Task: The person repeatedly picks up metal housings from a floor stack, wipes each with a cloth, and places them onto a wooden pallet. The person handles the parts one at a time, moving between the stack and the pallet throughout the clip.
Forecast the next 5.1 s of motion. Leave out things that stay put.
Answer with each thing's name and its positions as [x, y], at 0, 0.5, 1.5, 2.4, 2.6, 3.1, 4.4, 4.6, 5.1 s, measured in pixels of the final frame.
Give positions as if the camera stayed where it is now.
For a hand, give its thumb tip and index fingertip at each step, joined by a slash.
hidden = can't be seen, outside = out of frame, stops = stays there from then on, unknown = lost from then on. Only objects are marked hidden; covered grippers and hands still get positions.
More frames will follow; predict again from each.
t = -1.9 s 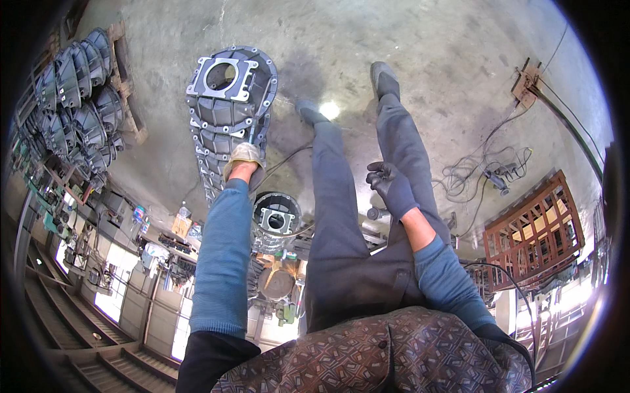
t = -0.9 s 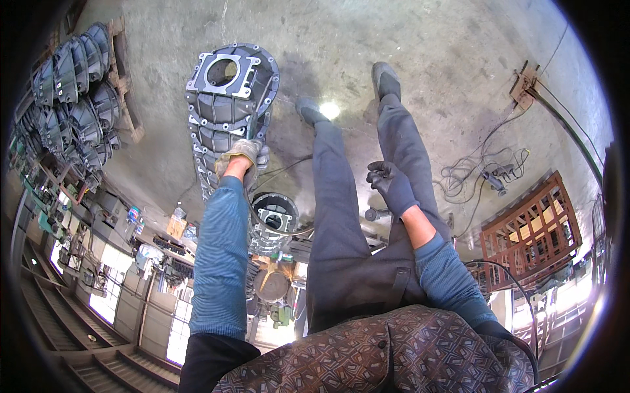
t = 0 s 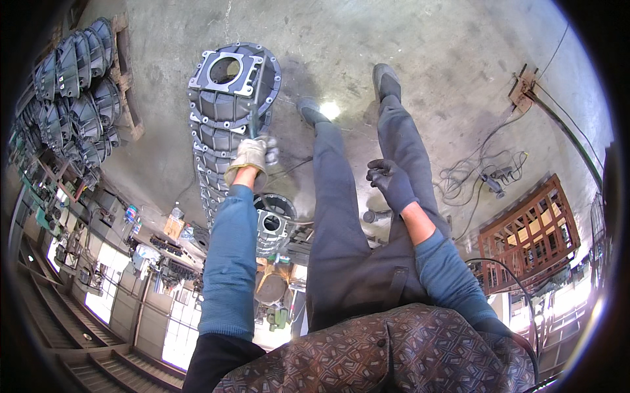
air blow gun with long nozzle and hose: [254, 124] [267, 138] [264, 142] [269, 136] [275, 163] [274, 149] [215, 161] [205, 141] [202, 103]
left hand: [265, 136]/[271, 137] [268, 149]/[263, 152] [268, 159]/[267, 164] [271, 147]/[267, 149] [272, 168]/[269, 168] [280, 164]/[276, 165] [222, 169]/[228, 171] [209, 152]/[213, 154] [202, 112]/[203, 115]
right hand: [370, 173]/[369, 166] [373, 174]/[374, 167] [372, 173]/[371, 166] [374, 171]/[373, 165] [364, 171]/[363, 164] [381, 165]/[381, 159] [292, 147]/[295, 138] [274, 133]/[280, 125] [264, 87]/[274, 82]

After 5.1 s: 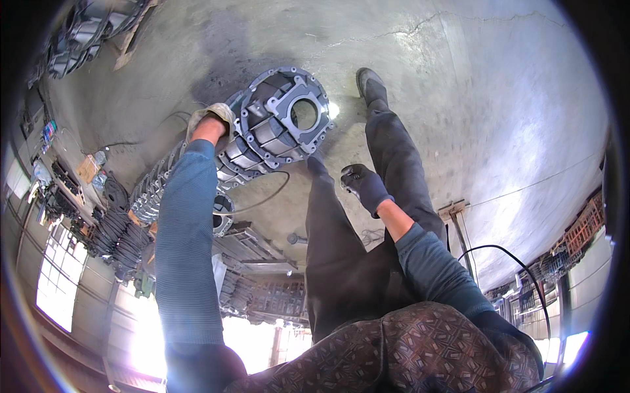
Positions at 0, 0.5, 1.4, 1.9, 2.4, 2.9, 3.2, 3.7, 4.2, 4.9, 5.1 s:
air blow gun with long nozzle and hose: [232, 102] [214, 131] [225, 133] [241, 133] [235, 100] [291, 88] [281, 89] [252, 113] [227, 198] [281, 177] [276, 157]
left hand: [232, 116]/[223, 113] [214, 145]/[205, 148] [230, 141]/[233, 147] [248, 142]/[252, 147] [233, 113]/[228, 110] [290, 94]/[280, 90] [272, 105]/[263, 102] [242, 129]/[232, 132] [222, 222]/[218, 220] [272, 194]/[272, 192] [269, 176]/[268, 176]
right hand: [344, 179]/[346, 173] [356, 163]/[354, 158] [361, 158]/[358, 153] [357, 155]/[356, 152] [356, 161]/[353, 157] [358, 159]/[356, 152] [357, 160]/[356, 156] [357, 166]/[356, 161] [347, 175]/[346, 168] [313, 121]/[320, 119] [318, 126]/[317, 121]

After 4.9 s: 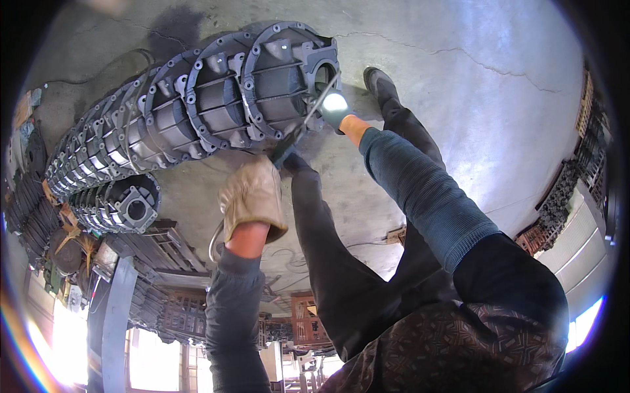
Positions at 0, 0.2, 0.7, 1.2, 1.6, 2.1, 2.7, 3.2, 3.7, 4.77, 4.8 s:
air blow gun with long nozzle and hose: [285, 147] [289, 116] [269, 116] [235, 199] [268, 252] [263, 258] [197, 320] [246, 370] [232, 336] [248, 320] [246, 322]
gray metal bell housing: [290, 81] [290, 81] [290, 81] [284, 83] [304, 84] [314, 168] [175, 297] [147, 302] [170, 287] [161, 264] [157, 262]
left hand: [267, 170]/[263, 168] [270, 141]/[265, 143] [254, 138]/[244, 142] [245, 218]/[249, 210] [277, 268]/[276, 268] [266, 278]/[274, 277] [203, 328]/[197, 322] [238, 362]/[237, 358] [227, 332]/[229, 326] [243, 316]/[248, 311] [241, 316]/[246, 311]
right hand: [312, 102]/[316, 104] [318, 109]/[318, 103] [340, 123]/[339, 119] [302, 104]/[304, 99] [326, 59]/[322, 67] [342, 121]/[331, 111] [158, 282]/[164, 269] [140, 286]/[133, 275] [172, 275]/[167, 265] [166, 250]/[163, 246] [168, 251]/[164, 246]

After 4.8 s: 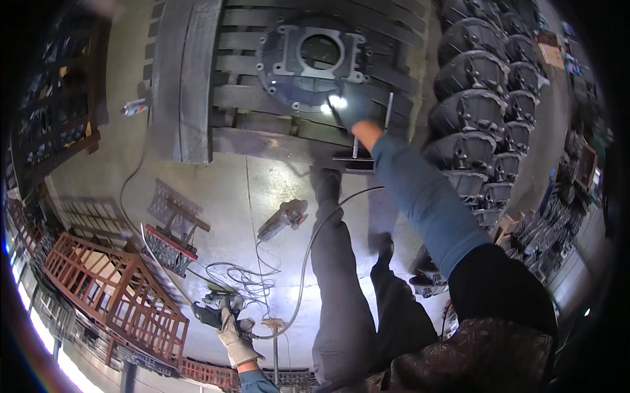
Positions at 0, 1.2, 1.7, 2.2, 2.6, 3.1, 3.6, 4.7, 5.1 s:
air blow gun with long nozzle and hose: [206, 314] [171, 359] [157, 370] [97, 352] [142, 372] [579, 83] [419, 296] outside outside
left hand: [224, 309]/[225, 300] [222, 361]/[213, 313] [197, 376]/[189, 334] [135, 380]/[125, 309] outside/[227, 318] [562, 185]/[555, 152] [447, 295]/[443, 278] outside outside
right hand: [331, 97]/[339, 89] [438, 257]/[434, 256] [437, 209]/[436, 204] [459, 264]/[459, 262] [422, 258]/[418, 259] [431, 304]/[427, 301] [443, 298]/[441, 293] [438, 273]/[435, 271] [443, 264]/[439, 261]

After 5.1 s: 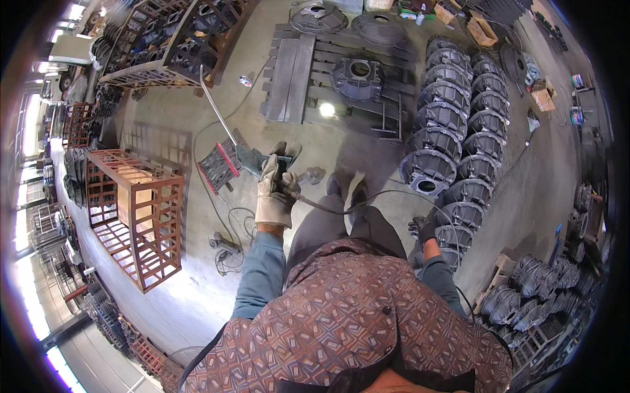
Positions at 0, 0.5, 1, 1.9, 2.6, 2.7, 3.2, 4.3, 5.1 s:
air blow gun with long nozzle and hose: [248, 159] [305, 123] [351, 149] [418, 300] [441, 282] [443, 285] [441, 300] [433, 306] [414, 294]
left hand: [275, 163]/[282, 150] [317, 157]/[332, 144] [330, 172]/[342, 175] [411, 298]/[408, 294] [437, 280]/[437, 276] [436, 281]/[438, 277] [440, 301]/[442, 294] [431, 307]/[437, 302] [418, 296]/[421, 291]
right hand: [414, 217]/[411, 218] [400, 262]/[397, 261] [347, 296]/[346, 295] [327, 320]/[326, 317] [364, 330]/[363, 326] [365, 328]/[365, 325] [368, 323]/[368, 320] [378, 309]/[376, 306] [377, 309]/[375, 305]

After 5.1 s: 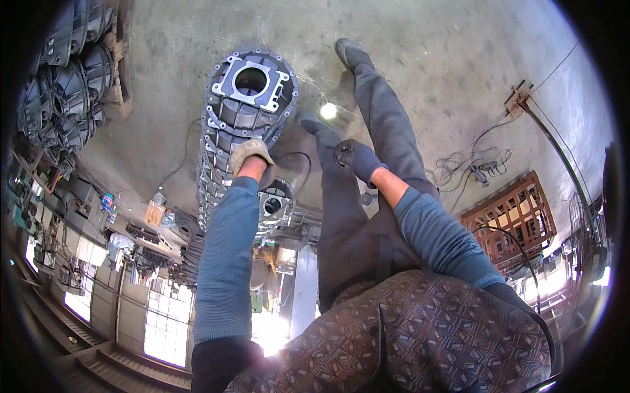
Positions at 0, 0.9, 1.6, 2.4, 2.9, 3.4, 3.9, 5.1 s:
air blow gun with long nozzle and hose: [266, 138] [227, 86] [216, 70] [184, 150] [231, 206] [252, 211] [282, 201] [285, 197]
gray metal bell housing: [251, 93] [251, 93] [251, 93] [251, 93] [251, 93] [251, 93] [249, 93] [271, 49]
left hand: [261, 151]/[256, 149] [255, 84]/[245, 80] [220, 76]/[214, 77] [188, 163]/[188, 166] [231, 215]/[230, 217] [257, 222]/[256, 219] [288, 206]/[291, 207] [291, 198]/[296, 197]
right hand: [336, 157]/[338, 155] [337, 147]/[339, 143] [343, 141]/[344, 137] [346, 139]/[348, 140] [346, 149]/[349, 149] [298, 104]/[302, 94] [246, 80]/[259, 69] [264, 10]/[266, 11]

